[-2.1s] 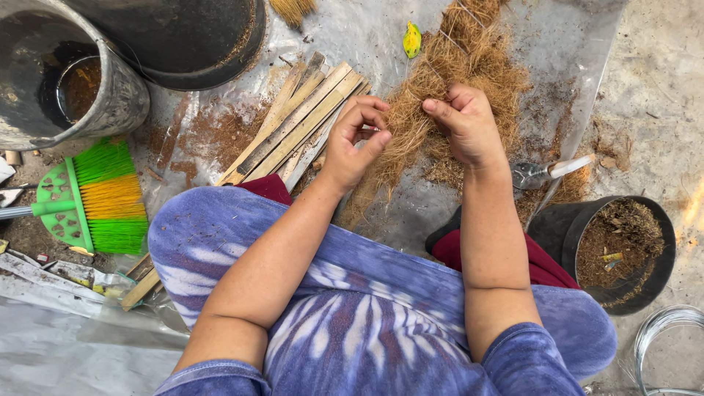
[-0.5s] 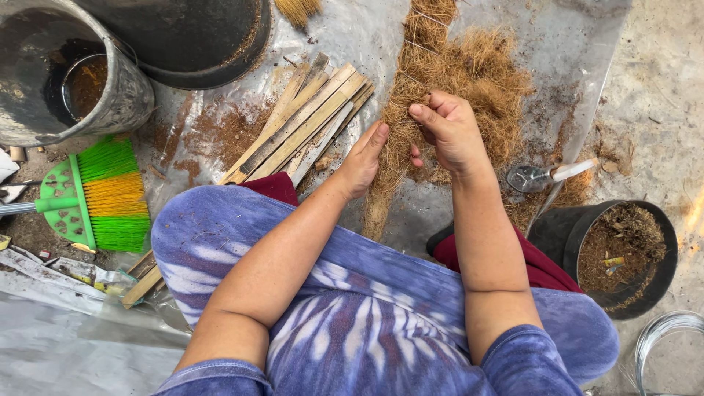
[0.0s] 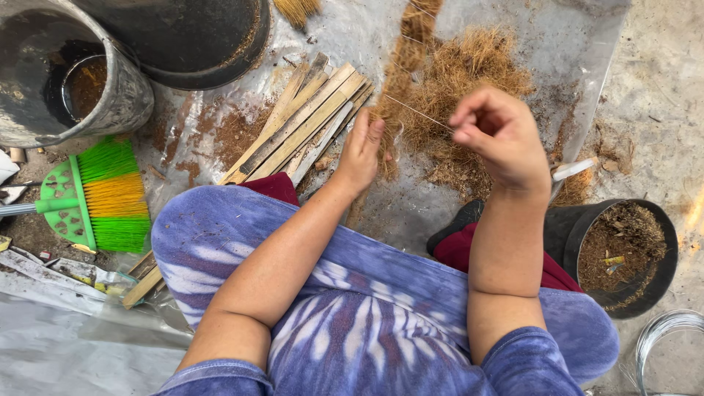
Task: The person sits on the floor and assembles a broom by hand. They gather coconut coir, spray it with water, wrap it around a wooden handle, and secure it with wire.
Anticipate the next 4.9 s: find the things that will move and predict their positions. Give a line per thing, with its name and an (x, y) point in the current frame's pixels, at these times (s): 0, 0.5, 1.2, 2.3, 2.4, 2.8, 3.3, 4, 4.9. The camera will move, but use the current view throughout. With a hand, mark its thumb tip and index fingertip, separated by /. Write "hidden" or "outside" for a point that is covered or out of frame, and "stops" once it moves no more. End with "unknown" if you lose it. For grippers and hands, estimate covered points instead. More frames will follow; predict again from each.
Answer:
coir-wrapped wooden stick: (394, 99) (393, 97) (344, 99) (370, 100) (376, 97) (367, 97) (339, 104) (331, 107) (341, 106)
thin white string: (418, 112) (415, 103) (393, 84) (394, 88) (389, 89) (377, 85) (336, 53) hidden (326, 55)
left hand: (377, 122)/(367, 105) (366, 115)/(388, 104) (319, 87)/(356, 92) (342, 97)/(388, 120) (347, 100)/(395, 118) (345, 95)/(388, 92) (307, 74)/(361, 61) (299, 73)/(343, 54) (313, 85)/(348, 71)
right hand: (454, 135)/(460, 120) (435, 121)/(451, 102) (426, 104)/(429, 111) (408, 87)/(405, 97) (389, 96)/(387, 97) (385, 108)/(385, 98) (360, 163)/(351, 139) (370, 160)/(358, 143) (384, 123)/(375, 115)

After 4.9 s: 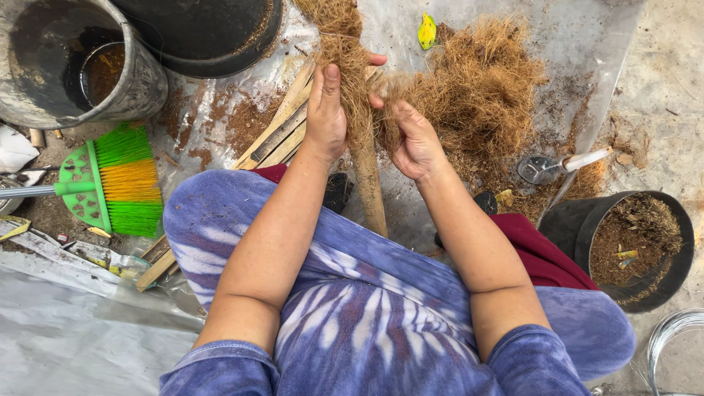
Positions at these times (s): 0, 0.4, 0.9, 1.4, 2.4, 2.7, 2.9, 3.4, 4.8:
coir-wrapped wooden stick: (353, 88) (358, 87) (374, 93) (366, 93) (366, 90) (358, 89) (364, 92) (364, 90) (376, 87)
thin white string: (340, 35) (343, 48) (367, 53) (354, 55) (360, 65) (352, 59) (370, 83) (369, 64) (428, 88)
left hand: (327, 65)/(360, 53) (338, 77)/(356, 49) (365, 82)/(377, 57) (350, 78)/(364, 64) (353, 86)/(357, 71) (344, 77)/(358, 67) (351, 80)/(365, 67) (358, 81)/(376, 79) (369, 86)/(384, 85)
right hand: (395, 109)/(386, 101) (371, 129)/(369, 98) (373, 128)/(371, 101) (361, 131)/(368, 95) (364, 129)/(365, 126) (366, 138)/(360, 122) (383, 124)/(379, 102) (371, 134)/(366, 95) (546, 108)/(528, 126)

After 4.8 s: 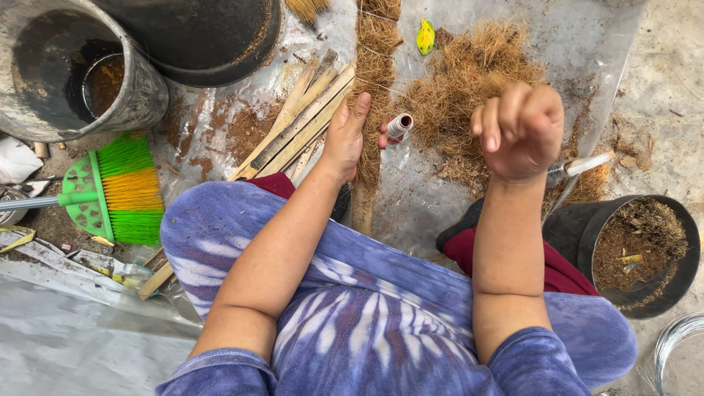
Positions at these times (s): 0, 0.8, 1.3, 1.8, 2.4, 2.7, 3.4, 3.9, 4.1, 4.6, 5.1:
coir-wrapped wooden stick: (373, 97) (372, 97) (383, 99) (388, 98) (404, 103) (410, 104) (375, 93) (405, 95) (409, 99) (413, 99) (385, 96)
thin white string: (424, 99) (416, 94) (401, 79) (401, 87) (410, 104) (418, 110) (393, 102) (413, 101) (417, 107) (411, 101) (398, 104)
left hand: (366, 96)/(381, 94) (368, 101)/(378, 95) (376, 107)/(385, 101) (377, 110)/(391, 102) (379, 121)/(407, 147) (378, 111)/(412, 119) (368, 113)/(385, 99) (376, 117)/(416, 138) (380, 121)/(418, 152) (389, 128)/(393, 107) (375, 109)/(394, 112)
right hand: (542, 120)/(525, 137) (460, 106)/(457, 114) (423, 103)/(416, 100) (415, 106)/(425, 104) (412, 131)/(390, 115) (417, 122)/(410, 102) (415, 111)/(421, 106) (417, 113)/(408, 106) (420, 127)/(389, 107) (409, 106)/(441, 100) (422, 118)/(432, 116)

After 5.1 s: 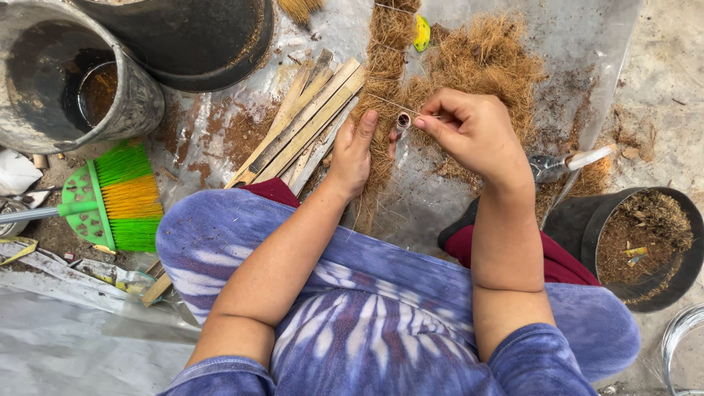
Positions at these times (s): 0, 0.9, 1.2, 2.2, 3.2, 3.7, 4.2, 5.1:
coir-wrapped wooden stick: (381, 97) (405, 104) (403, 101) (402, 103) (384, 96) (398, 103) (403, 102) (390, 94)
thin white string: (394, 105) (408, 118) (405, 105) (408, 120) (393, 106) (406, 105) (405, 104) (395, 106)
left hand: (370, 110)/(390, 112) (379, 113)/(412, 133) (390, 124)/(410, 117) (379, 122)/(412, 148) (373, 114)/(393, 102) (375, 117)/(411, 143) (381, 119)/(407, 118) (382, 119)/(397, 117)
right hand: (419, 117)/(429, 115) (409, 125)/(410, 112) (396, 110)/(406, 86) (415, 136)/(390, 116) (416, 116)/(422, 118) (413, 120)/(405, 115) (402, 117)/(404, 98) (408, 114)/(415, 107)

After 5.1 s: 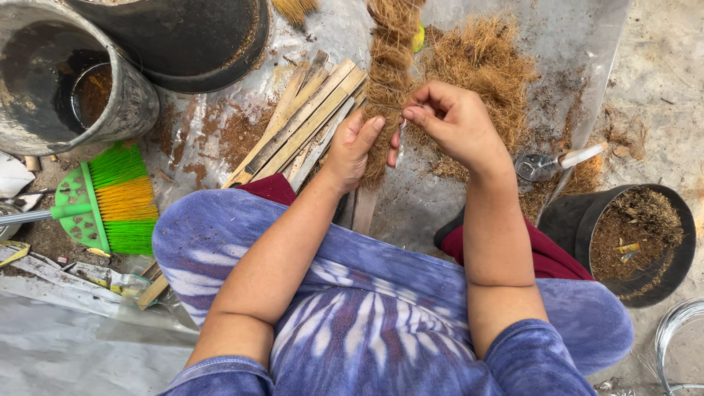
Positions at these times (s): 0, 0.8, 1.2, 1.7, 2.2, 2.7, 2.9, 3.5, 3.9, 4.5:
coir-wrapped wooden stick: (386, 93) (399, 99) (386, 97) (404, 101) (410, 97) (389, 97) (397, 97) (406, 94) (383, 90) (397, 94)
thin white string: (391, 106) (396, 103) (390, 104) (406, 118) (406, 103) (397, 103) (404, 104) (400, 103) (386, 109) (402, 110)
left hand: (379, 118)/(393, 117) (384, 122)/(406, 118) (378, 116)/(392, 111) (378, 125)/(412, 155) (400, 133)/(408, 116) (372, 112)/(396, 110) (370, 115)/(411, 139) (392, 126)/(407, 116) (368, 114)/(386, 108) (374, 114)/(405, 133)
right hand: (404, 114)/(410, 107) (393, 108)/(401, 87) (413, 112)/(421, 113) (414, 129)/(408, 116) (410, 109)/(415, 86) (411, 109)/(415, 100) (416, 122)/(414, 107) (392, 107)/(415, 89) (403, 122)/(413, 116) (409, 117)/(412, 103)

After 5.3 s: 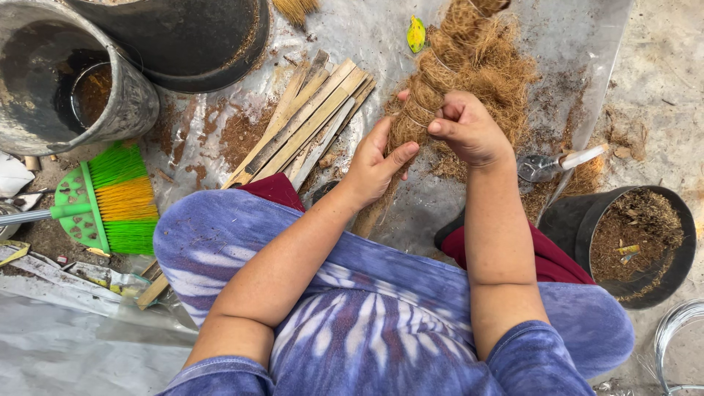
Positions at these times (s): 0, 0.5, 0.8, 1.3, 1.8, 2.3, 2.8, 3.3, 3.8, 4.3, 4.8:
coir-wrapped wooden stick: (425, 101) (429, 104) (440, 96) (440, 94) (437, 94) (433, 94) (432, 99) (414, 99) (387, 94) (409, 100) (428, 99)
thin white string: (419, 117) (420, 121) (432, 112) (429, 114) (418, 117) (414, 119) (420, 121) (406, 111) (392, 112) (405, 129) (421, 115)
left hand: (416, 146)/(416, 119) (411, 141)/(419, 120) (414, 143)/(399, 114) (413, 139)/(402, 132) (392, 128)/(384, 99) (422, 143)/(396, 100) (410, 140)/(416, 114) (410, 134)/(417, 117) (391, 118)/(394, 101) (391, 141)/(408, 147) (393, 122)/(417, 116)
right hand: (437, 125)/(443, 122) (441, 128)/(424, 116) (451, 120)/(447, 113) (442, 122)/(433, 109) (434, 126)/(455, 132) (425, 127)/(444, 127) (421, 135)/(425, 115) (403, 118)/(431, 116) (413, 125)/(421, 128) (415, 142)/(419, 126) (422, 120)/(427, 79)

